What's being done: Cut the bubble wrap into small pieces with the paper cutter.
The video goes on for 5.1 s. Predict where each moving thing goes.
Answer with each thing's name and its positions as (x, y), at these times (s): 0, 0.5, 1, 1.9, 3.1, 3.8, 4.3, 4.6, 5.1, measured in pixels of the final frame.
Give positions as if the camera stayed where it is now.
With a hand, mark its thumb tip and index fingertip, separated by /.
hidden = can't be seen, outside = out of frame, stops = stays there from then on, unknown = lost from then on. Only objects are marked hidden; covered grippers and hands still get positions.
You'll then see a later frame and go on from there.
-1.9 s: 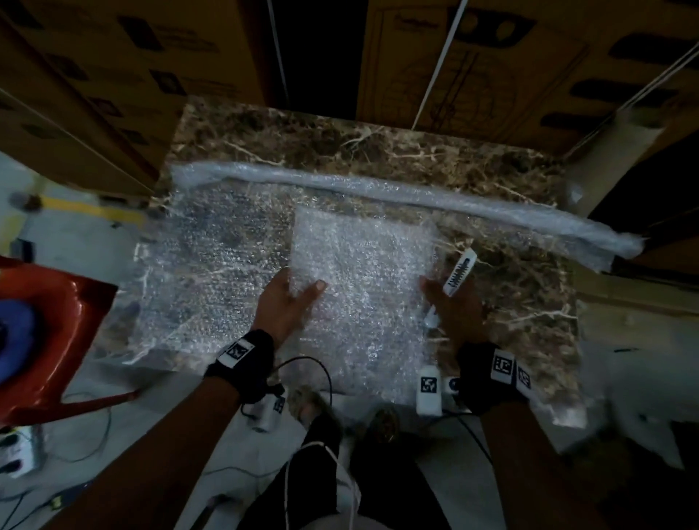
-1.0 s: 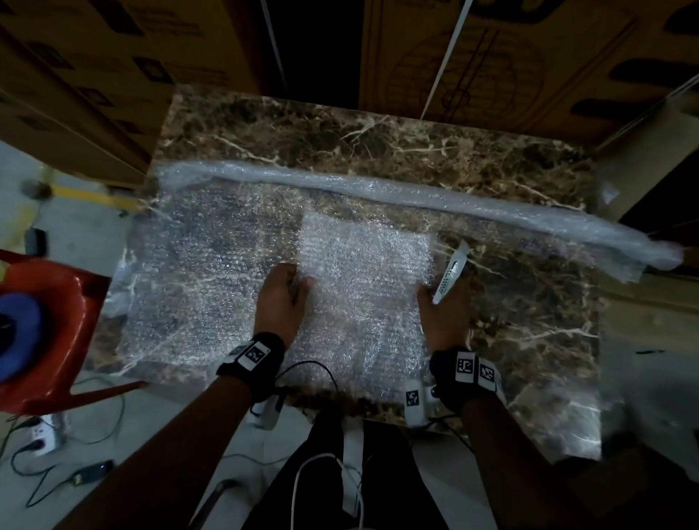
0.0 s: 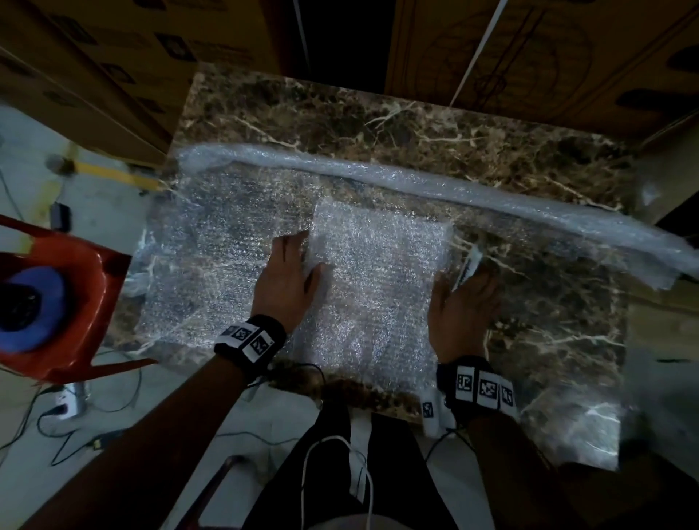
white paper cutter: (467, 269) (421, 220) (352, 199) (346, 200) (435, 219) (511, 232) (345, 280) (305, 224) (312, 216)
left hand: (321, 265)/(305, 234) (311, 255)/(313, 220) (310, 207)/(306, 184) (311, 215)/(314, 185) (398, 243)/(382, 199) (391, 236)/(377, 199) (289, 227)/(295, 198) (293, 224)/(303, 188) (293, 222)/(303, 187)
right hand: (441, 272)/(480, 272) (418, 234)/(432, 231) (359, 207)/(364, 197) (359, 203)/(350, 182) (450, 231)/(444, 213) (514, 245)/(516, 233) (338, 295)/(349, 294) (297, 242)/(310, 238) (309, 231)/(318, 229)

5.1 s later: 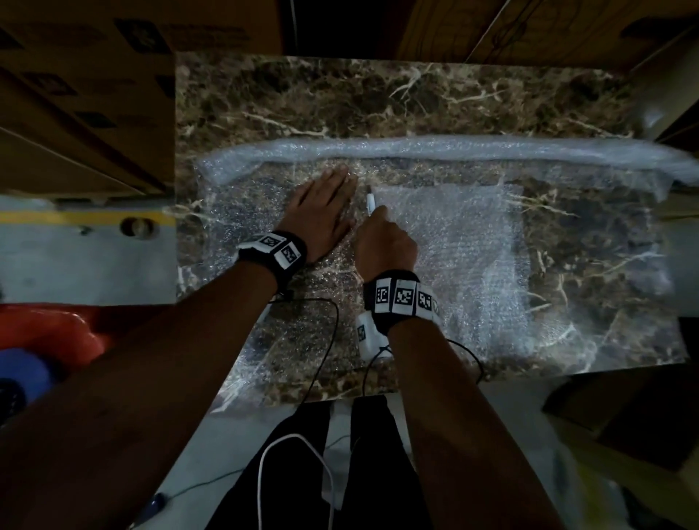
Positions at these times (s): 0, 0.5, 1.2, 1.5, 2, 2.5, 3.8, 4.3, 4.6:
white paper cutter: (371, 205) (379, 299) (388, 371) (395, 392) (441, 282) (453, 292) (317, 320) (279, 297) (279, 273)
stack of cut bubble wrap pieces: (450, 268) (450, 268) (450, 268) (450, 268) (460, 271) (473, 281) (318, 300) (289, 294) (289, 298)
left hand: (351, 217)/(352, 177) (353, 220)/(352, 178) (359, 291)/(362, 252) (361, 292)/(364, 252) (374, 332)/(364, 281) (378, 226)/(363, 199) (262, 279)/(248, 256) (227, 273)/(193, 239) (223, 271)/(210, 231)
right hand: (374, 223)/(379, 219) (376, 319)/(386, 310) (390, 393)/(399, 373) (399, 416)/(411, 409) (419, 314)/(449, 288) (434, 322)/(458, 293) (314, 349)/(319, 310) (276, 323)/(285, 283) (281, 299)/(290, 269)

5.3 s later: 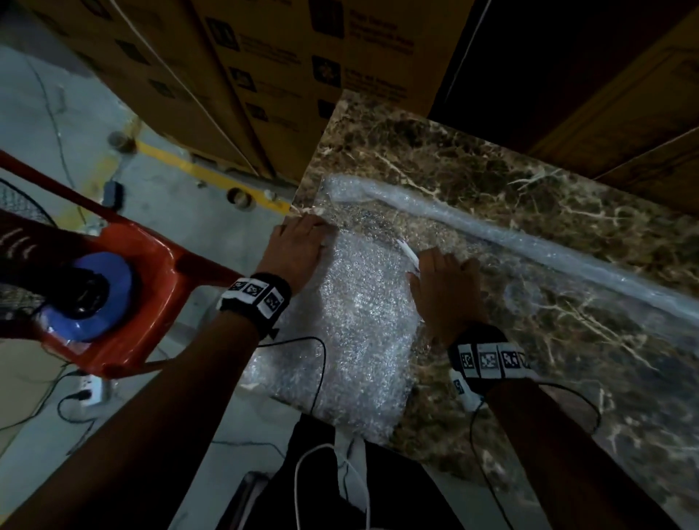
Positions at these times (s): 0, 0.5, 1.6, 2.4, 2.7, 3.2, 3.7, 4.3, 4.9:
white paper cutter: (411, 257) (340, 219) (391, 242) (451, 267) (493, 284) (500, 282) (468, 274) (446, 364) (500, 466)
stack of cut bubble wrap pieces: (344, 326) (344, 326) (344, 326) (344, 326) (344, 326) (344, 326) (347, 340) (343, 341) (398, 379)
left hand: (320, 248)/(331, 230) (314, 229)/(320, 206) (310, 230)/(325, 201) (377, 256)/(355, 227) (379, 255)/(356, 227) (402, 287)/(373, 246) (423, 343)/(389, 290) (309, 334)/(267, 313) (368, 380)/(358, 316)
right hand: (411, 272)/(425, 265) (353, 223)/(355, 215) (403, 246)/(407, 235) (457, 275)/(459, 259) (487, 284)/(485, 274) (481, 286)/(490, 278) (455, 279)/(454, 257) (385, 373)/(441, 363) (450, 431)/(468, 427)

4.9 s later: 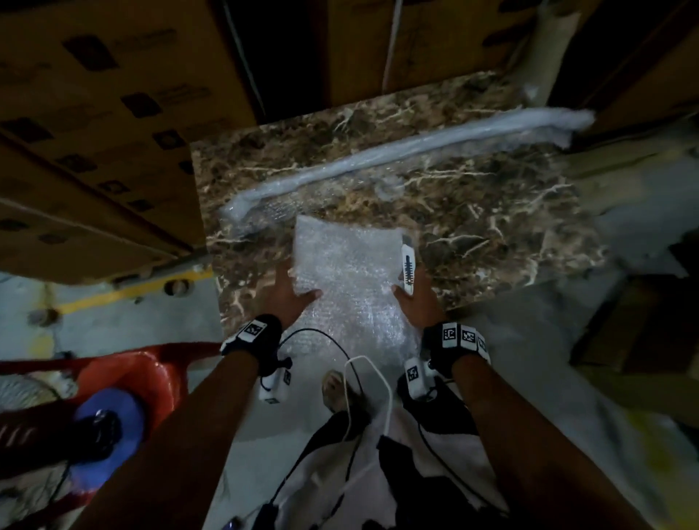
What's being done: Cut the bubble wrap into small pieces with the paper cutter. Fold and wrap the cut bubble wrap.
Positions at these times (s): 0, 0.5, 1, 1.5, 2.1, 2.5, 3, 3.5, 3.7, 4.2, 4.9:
white paper cutter: (408, 267) (661, 287) outside outside outside outside outside outside hidden hidden hidden
stack of cut bubble wrap pieces: (349, 286) (532, 274) outside outside outside outside outside outside outside hidden hidden
long rolled bubble wrap sheet: (402, 151) (402, 151) (402, 151) (402, 151) (402, 151) (402, 151) (402, 151) (402, 151) (402, 151) (402, 151) (390, 181)
left hand: (322, 291)/(292, 264) (512, 254)/(501, 225) outside outside outside outside outside (680, 199)/(669, 172) (577, 199)/(558, 178) (438, 209)/(424, 187) (352, 201)/(345, 187)
right hand: (395, 287)/(404, 278) (589, 297)/(600, 291) outside outside outside outside outside outside (664, 194)/(661, 175) (502, 188)/(486, 166) (437, 167)/(433, 157)

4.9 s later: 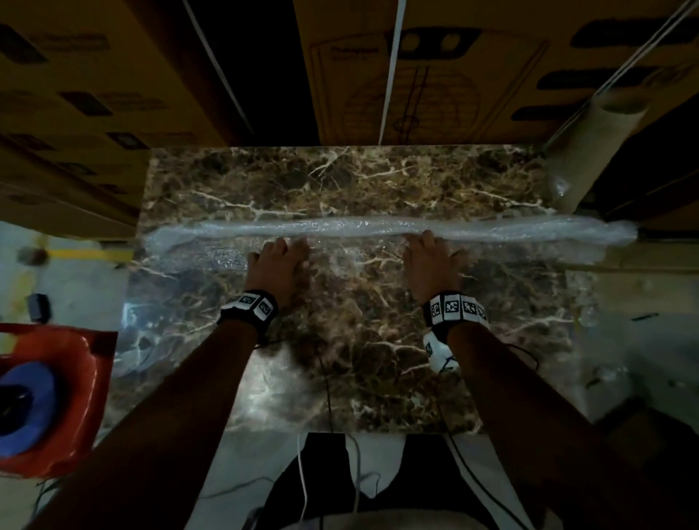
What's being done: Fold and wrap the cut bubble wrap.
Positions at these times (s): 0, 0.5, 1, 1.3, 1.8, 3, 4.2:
long rolled bubble wrap sheet: (382, 229) (376, 272) (362, 259) (352, 258) (352, 261) (320, 286) (315, 310)
left hand: (298, 266)/(298, 245) (276, 315)/(261, 300) (368, 284)/(379, 248) (356, 262)/(340, 257) (368, 273)/(368, 257) (439, 282)/(440, 250) (457, 280)/(466, 267)
right hand: (408, 255)/(410, 240) (389, 325)/(380, 296) (389, 324)/(386, 291) (394, 344)/(387, 304) (348, 314)/(370, 284) (383, 321)/(393, 305) (509, 289)/(513, 305)

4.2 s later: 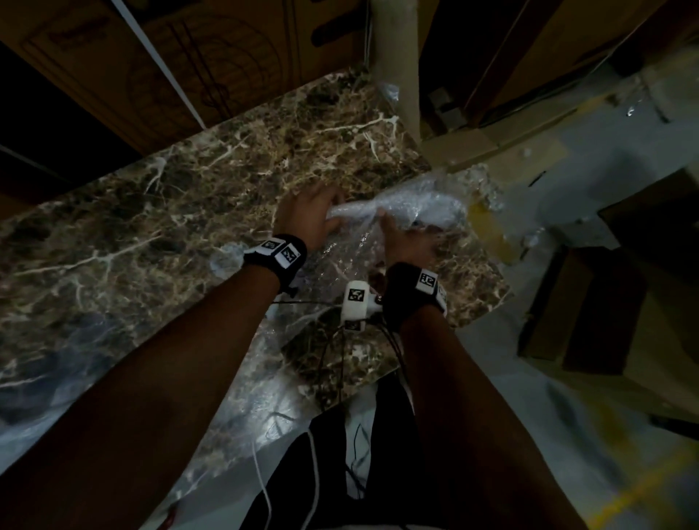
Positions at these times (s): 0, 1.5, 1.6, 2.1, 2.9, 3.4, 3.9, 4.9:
long rolled bubble wrap sheet: (257, 322) (292, 324) (294, 325) (303, 320) (289, 321) (266, 315) (245, 327) (239, 305)
left hand: (339, 223)/(339, 206) (364, 205)/(346, 189) (358, 192)/(346, 189) (381, 181)/(330, 161) (345, 226)/(297, 205) (300, 231)/(281, 234) (272, 284)/(249, 276) (212, 274)/(200, 287)
right hand: (381, 206)/(396, 219) (418, 246)/(419, 265) (418, 248)/(421, 269) (434, 255)/(469, 258) (402, 289)/(435, 268) (308, 339)/(301, 305) (251, 350)/(256, 311) (231, 374)/(215, 342)

